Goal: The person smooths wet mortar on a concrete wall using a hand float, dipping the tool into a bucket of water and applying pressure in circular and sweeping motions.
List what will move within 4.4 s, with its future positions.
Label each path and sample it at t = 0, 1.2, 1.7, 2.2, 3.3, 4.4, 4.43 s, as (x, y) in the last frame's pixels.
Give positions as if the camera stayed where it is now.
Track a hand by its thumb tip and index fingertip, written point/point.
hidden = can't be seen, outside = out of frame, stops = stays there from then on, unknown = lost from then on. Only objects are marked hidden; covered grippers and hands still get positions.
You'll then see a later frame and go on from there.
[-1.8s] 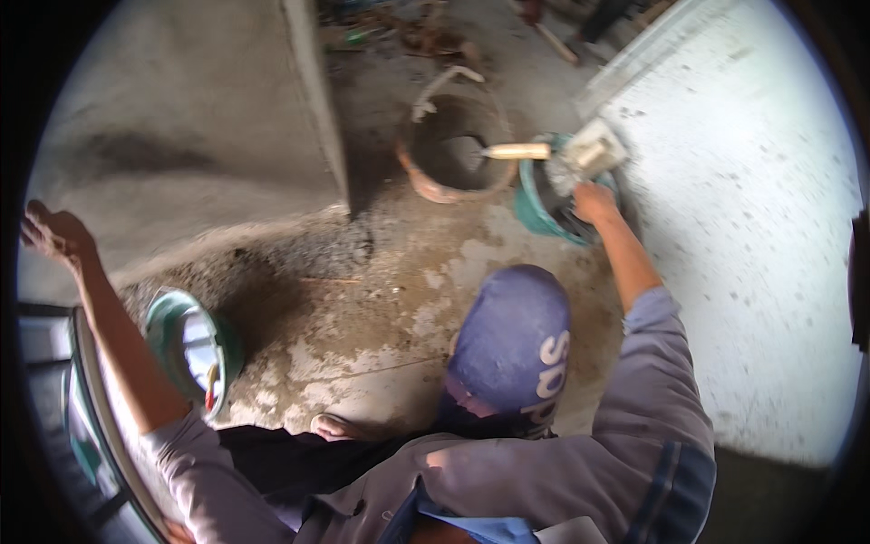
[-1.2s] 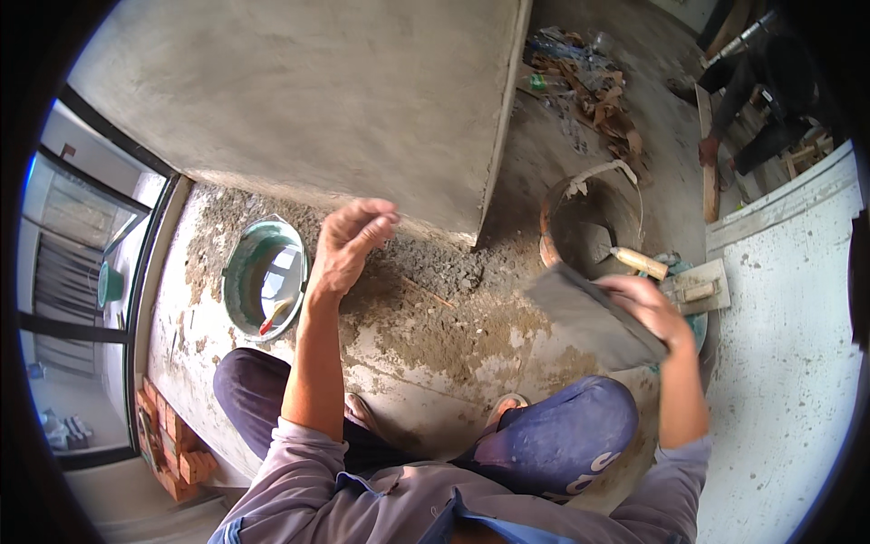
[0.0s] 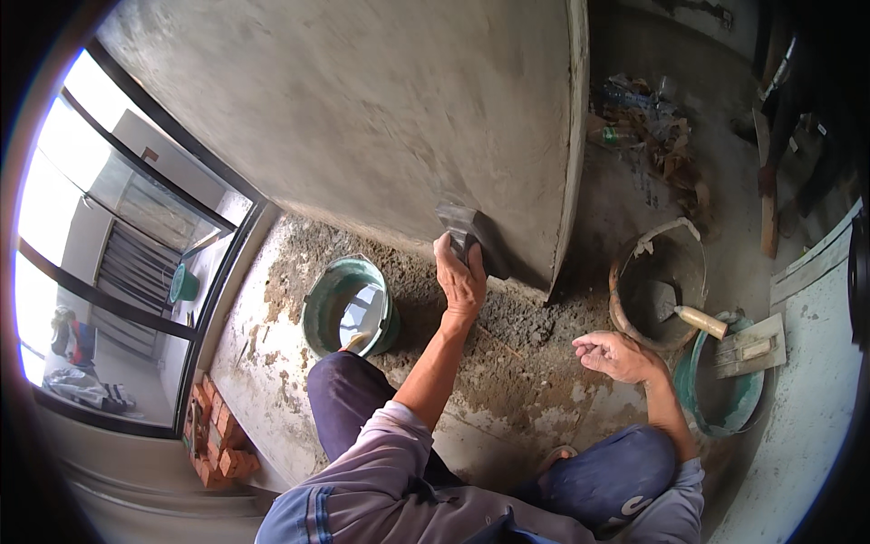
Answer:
dark gray rectangular hand float: (466, 234) (470, 202) (492, 226) (514, 202) (393, 58) (512, 230) (513, 247)
left hand: (465, 234)/(441, 220) (492, 203)/(456, 184) (506, 229)/(472, 211) (525, 204)/(487, 178) (401, 57)/(349, 54) (523, 236)/(491, 214) (524, 256)/(495, 236)
right hand: (581, 364)/(575, 347) (596, 413)/(590, 382) (586, 411)/(578, 384) (589, 407)/(581, 379) (582, 413)/(575, 382) (581, 414)/(569, 386) (577, 416)/(564, 387)

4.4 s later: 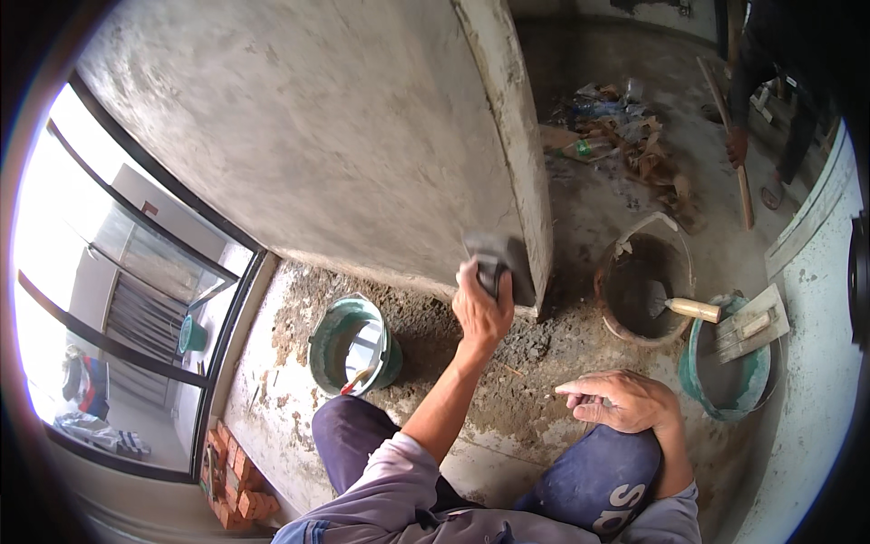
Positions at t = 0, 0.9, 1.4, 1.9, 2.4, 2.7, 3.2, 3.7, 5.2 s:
dark gray rectangular hand float: (493, 265) (459, 184) (481, 320) (507, 259) (501, 360) (520, 374) (685, 354) (752, 391) (549, 224)
left hand: (505, 272)/(474, 258) (478, 173)/(418, 156) (484, 320)/(457, 301) (515, 271)/(479, 261) (493, 359)/(475, 348) (503, 365)/(513, 354) (451, 424)/(465, 419) (179, 202)/(182, 167) (296, 156)/(273, 145)
right hand: (573, 416)/(559, 391) (573, 404)/(566, 379) (592, 395)/(577, 379) (611, 379)/(597, 374) (605, 392)/(591, 389) (548, 385)/(527, 388) (698, 368)/(693, 337) (752, 385)/(766, 364) (582, 252)/(538, 207)

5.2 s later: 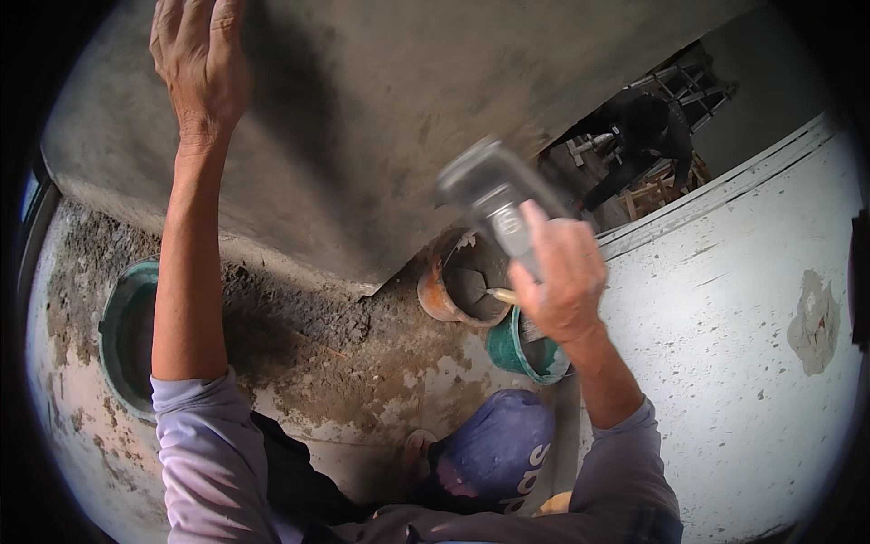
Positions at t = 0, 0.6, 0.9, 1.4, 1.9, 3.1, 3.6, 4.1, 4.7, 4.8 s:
dark gray rectangular hand float: (513, 218) (566, 128) (498, 196) (496, 196) (496, 190) (416, 233) (407, 271) (424, 254) (493, 214) (494, 194)
left hand: (223, 1)/outside (263, 17)/outside (258, 34)/outside (256, 40)/(219, 3) (257, 42)/(221, 2) (238, 43)/(204, 5) (236, 54)/(210, 2) unknown
right hand: (525, 248)/(526, 203) (559, 187)/(565, 125) (536, 218)/(532, 164) (504, 237)/(499, 185) (506, 232)/(502, 179) (421, 252)/(398, 218) (418, 284)/(393, 256) (439, 271)/(423, 236) (502, 250)/(494, 194) (506, 231)/(498, 177)

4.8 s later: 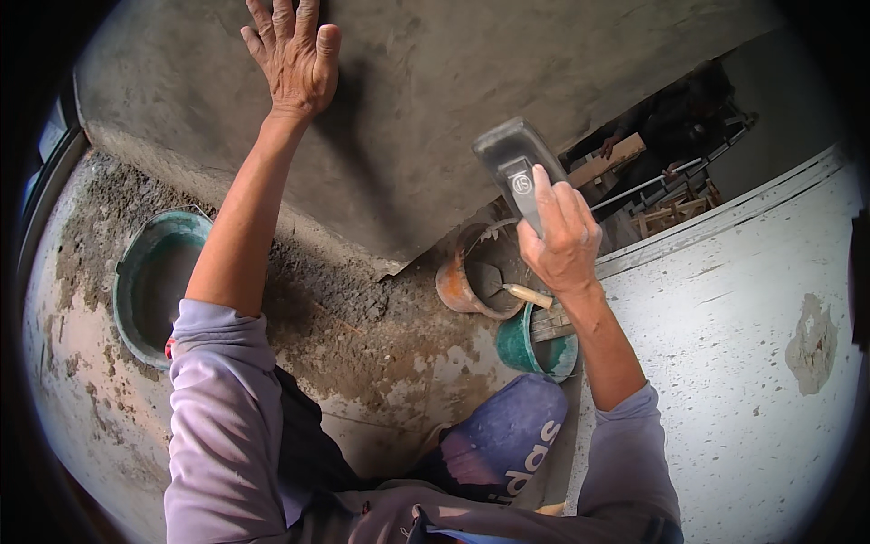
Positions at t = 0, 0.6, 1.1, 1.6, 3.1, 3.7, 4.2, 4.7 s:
dark gray rectangular hand float: (526, 181) (491, 171) (523, 153) (527, 145) (651, 132) (531, 235) (524, 152) (578, 370)
right hand: (532, 216)/(532, 165) (499, 205)/(493, 157) (526, 198)/(525, 147) (523, 191)/(528, 137) (660, 143)/(667, 114) (529, 246)/(563, 216) (530, 187)/(527, 158) (576, 359)/(580, 350)

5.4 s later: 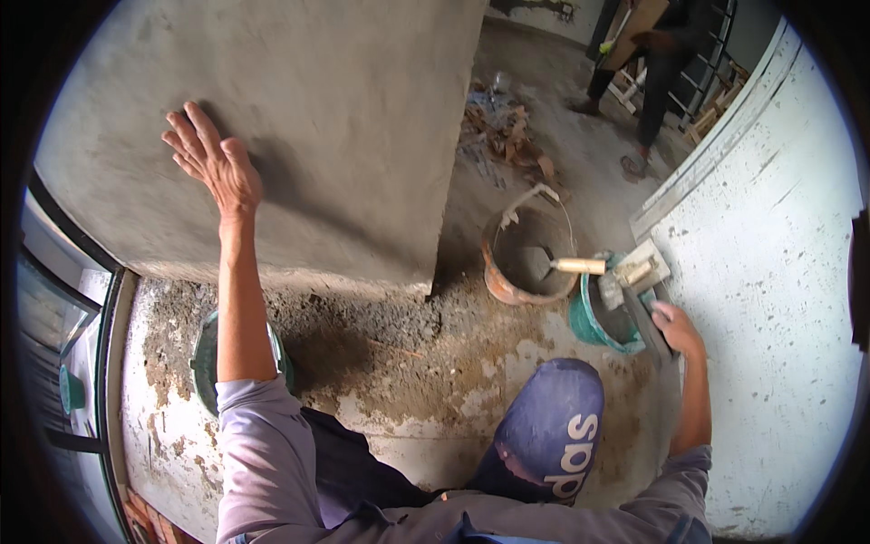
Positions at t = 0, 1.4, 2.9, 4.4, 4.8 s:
dark gray rectangular hand float: (648, 324) (577, 284) (522, 157) (471, 168) (544, 50)
left hand: (235, 144)/(190, 106) (236, 165)/(195, 120) (255, 148)/(213, 109) unknown
right hand: (653, 314)/(654, 304) (584, 280)/(569, 274) (549, 186)/(513, 138) (488, 201)/(444, 165) (565, 94)/(541, 33)

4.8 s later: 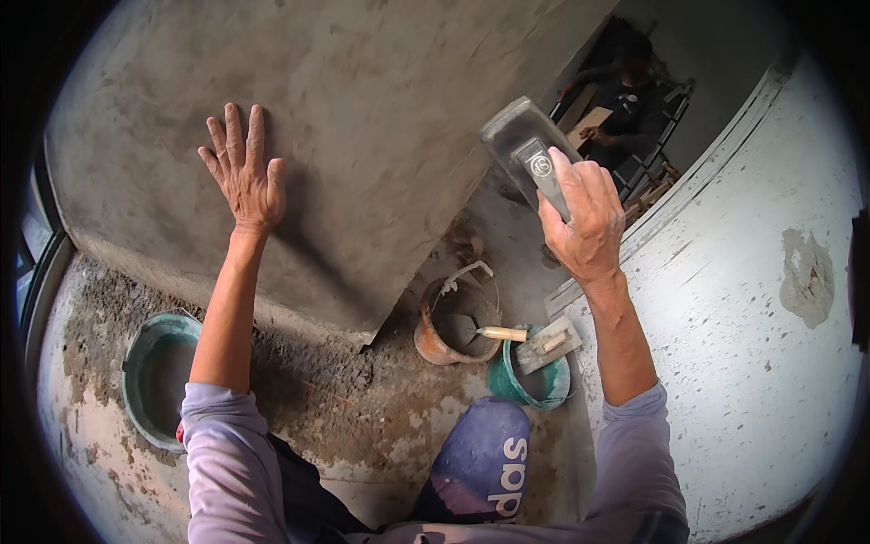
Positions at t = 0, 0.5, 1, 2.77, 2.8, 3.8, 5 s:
dark gray rectangular hand float: (544, 163) (493, 159) (548, 119) (431, 232) (433, 248) (522, 111) (501, 206)
right hand: (546, 195)/(549, 153) (507, 200)/(503, 158) (567, 120)/(558, 97) (443, 226)/(452, 202) (448, 231)/(456, 210) (518, 154)/(532, 113) (526, 208)/(526, 174)

